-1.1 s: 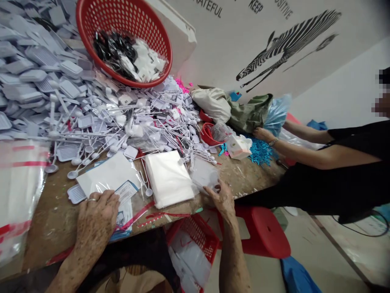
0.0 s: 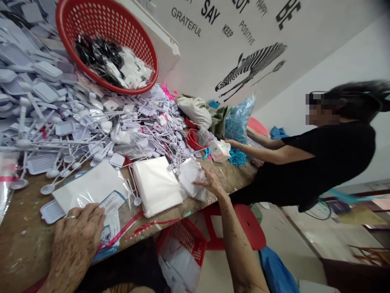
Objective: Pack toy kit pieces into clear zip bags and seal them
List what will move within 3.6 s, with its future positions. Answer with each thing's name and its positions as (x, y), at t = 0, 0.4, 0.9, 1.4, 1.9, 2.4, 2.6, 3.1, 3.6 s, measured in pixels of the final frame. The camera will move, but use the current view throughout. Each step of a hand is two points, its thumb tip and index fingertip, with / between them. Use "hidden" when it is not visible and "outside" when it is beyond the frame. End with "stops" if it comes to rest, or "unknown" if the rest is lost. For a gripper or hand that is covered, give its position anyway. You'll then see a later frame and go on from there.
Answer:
translucent plastic mesh sheet: (193, 178) (218, 185) (132, 289) (130, 264) (129, 267) (128, 261) (129, 257) (129, 246) (123, 241)
clear zip bag with printed card: (99, 203) (99, 201) (99, 204) (105, 208) (102, 212) (102, 208) (102, 205) (104, 204) (96, 215)
left hand: (91, 222)/(101, 212) (98, 217)/(103, 209) (97, 218)/(103, 209) (88, 235)/(87, 217) (76, 249)/(85, 221) (67, 253)/(81, 225) (64, 254)/(83, 230) (74, 258)/(83, 225) (73, 215)/(75, 195)
right hand: (193, 180)/(198, 170) (226, 181)/(224, 183) (145, 228)/(139, 237) (152, 228)/(147, 225) (150, 229)/(147, 227) (149, 227)/(147, 223) (149, 227)/(147, 221) (149, 222)/(149, 218) (143, 220)/(144, 211)

